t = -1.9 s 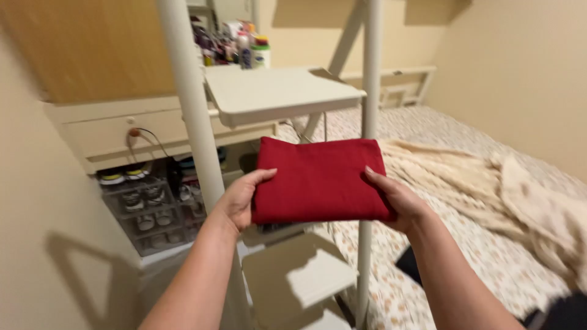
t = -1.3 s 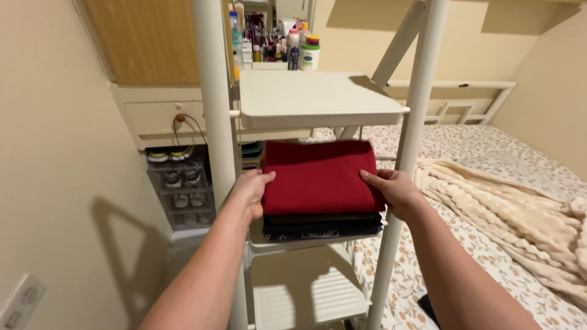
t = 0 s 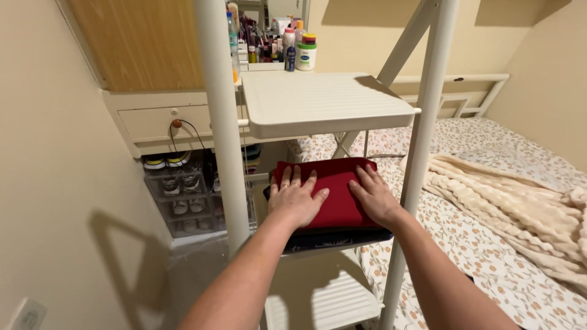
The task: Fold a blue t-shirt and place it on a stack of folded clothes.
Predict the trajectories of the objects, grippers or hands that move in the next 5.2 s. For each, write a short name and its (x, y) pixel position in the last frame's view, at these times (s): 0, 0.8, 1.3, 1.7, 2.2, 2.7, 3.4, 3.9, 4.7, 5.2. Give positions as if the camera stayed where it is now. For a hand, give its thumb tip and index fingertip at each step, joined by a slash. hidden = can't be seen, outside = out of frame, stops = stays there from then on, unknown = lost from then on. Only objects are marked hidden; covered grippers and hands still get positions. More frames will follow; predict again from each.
left hand: (326, 188)/(313, 170) (400, 243)/(399, 212) outside outside outside outside outside outside unknown
right hand: (350, 183)/(360, 165) (403, 254)/(415, 223) outside unknown

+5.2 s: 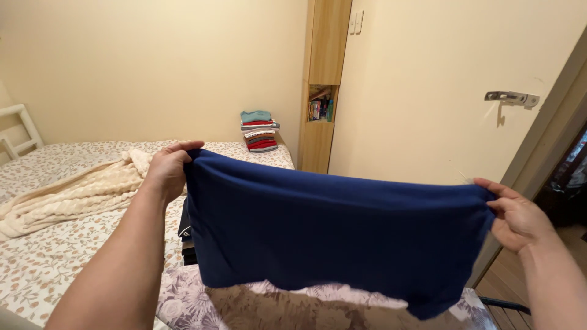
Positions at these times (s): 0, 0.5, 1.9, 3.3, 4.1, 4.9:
blue t-shirt: (335, 234) (322, 229) (345, 237) (341, 246) stops
left hand: (190, 159)/(201, 143) (175, 162)/(183, 157) (277, 192)/(277, 191) (261, 237)/(266, 247) (245, 236)/(243, 245) (280, 235)/(282, 224)
right hand: (489, 200)/(476, 181) (475, 191)/(472, 186) (415, 178)/(410, 177) (358, 164)/(351, 163) (386, 165)/(380, 165) (398, 166)/(393, 165)

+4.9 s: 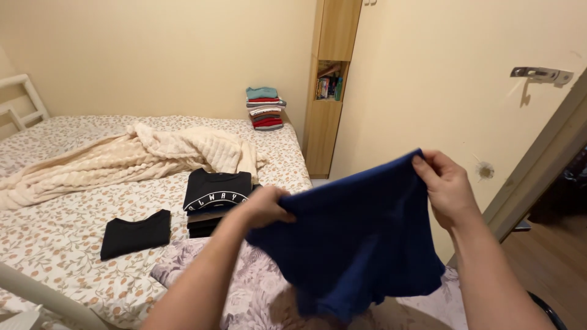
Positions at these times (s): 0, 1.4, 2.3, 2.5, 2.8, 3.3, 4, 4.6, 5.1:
blue t-shirt: (353, 238) (347, 204) (308, 282) (313, 292) (299, 291) (311, 284) (312, 294) (301, 294) (303, 280)
left hand: (291, 223)/(293, 211) (274, 196)/(274, 193) (262, 238)/(265, 230) (280, 253)/(289, 244) outside/(314, 320) (334, 299)/(329, 301) (249, 218)/(290, 245) (254, 310)/(258, 308) (257, 261)/(251, 272)
right hand: (419, 158)/(412, 156) (420, 186)/(406, 187) (394, 238)/(389, 239) (351, 242)/(359, 224) (326, 309)/(327, 283) (374, 284)/(412, 297) (354, 261)/(336, 261) (342, 323)/(337, 305) (346, 288)/(350, 309)

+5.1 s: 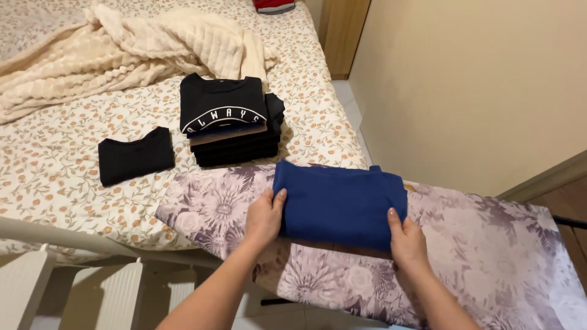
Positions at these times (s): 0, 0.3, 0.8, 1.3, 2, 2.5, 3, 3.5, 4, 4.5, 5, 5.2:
blue t-shirt: (338, 207) (340, 209) (344, 210) (223, 226) outside outside outside outside outside outside outside outside
left hand: (283, 191)/(276, 201) (284, 194)/(274, 202) (291, 194)/(274, 200) (147, 217)/(147, 227) outside outside outside outside outside outside outside outside
right hand: (388, 215)/(391, 235) (387, 213)/(402, 219) (393, 202)/(409, 206) (252, 207)/(260, 204) outside outside outside outside outside outside outside outside

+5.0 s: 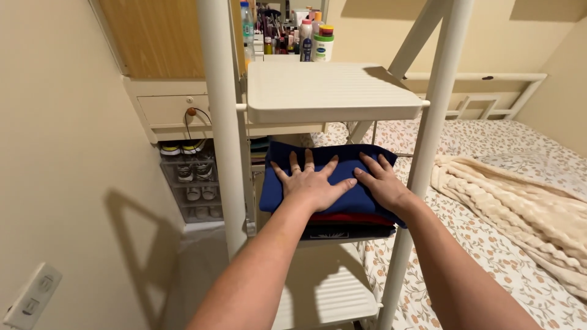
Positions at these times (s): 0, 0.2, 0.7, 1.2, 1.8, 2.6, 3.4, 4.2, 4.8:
blue t-shirt: (338, 182) (338, 182) (338, 182) (332, 173) (346, 176) (474, 294) hidden hidden hidden
left hand: (356, 180)/(336, 157) (356, 181)/(336, 157) (343, 179)/(326, 158) (266, 164)/(264, 158) (332, 162)/(312, 149) (452, 224)/(462, 203) unknown
right hand: (357, 172)/(363, 154) (358, 171)/(364, 153) (363, 172)/(369, 156) (391, 163)/(400, 178) (398, 170)/(397, 194) outside/(497, 323) unknown

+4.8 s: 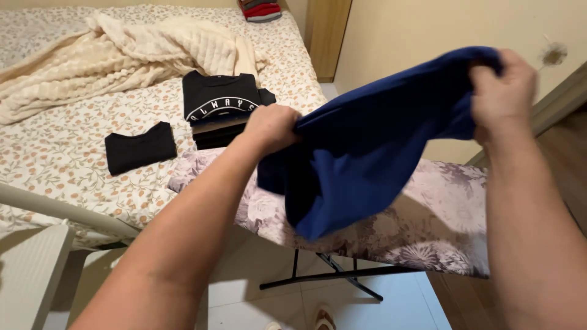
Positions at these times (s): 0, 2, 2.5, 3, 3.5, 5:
blue t-shirt: (367, 142) (391, 114) (359, 174) (344, 206) (341, 220) (343, 215)
left hand: (296, 136)/(298, 130) outside (256, 68)/(248, 60) (290, 171)/(282, 151) (246, 201)/(243, 187) (338, 236)/(334, 211)
right hand: (475, 71)/(470, 63) outside (498, 111)/(494, 107) (399, 204)/(405, 183) (445, 243)/(456, 231) (382, 246)/(389, 226)

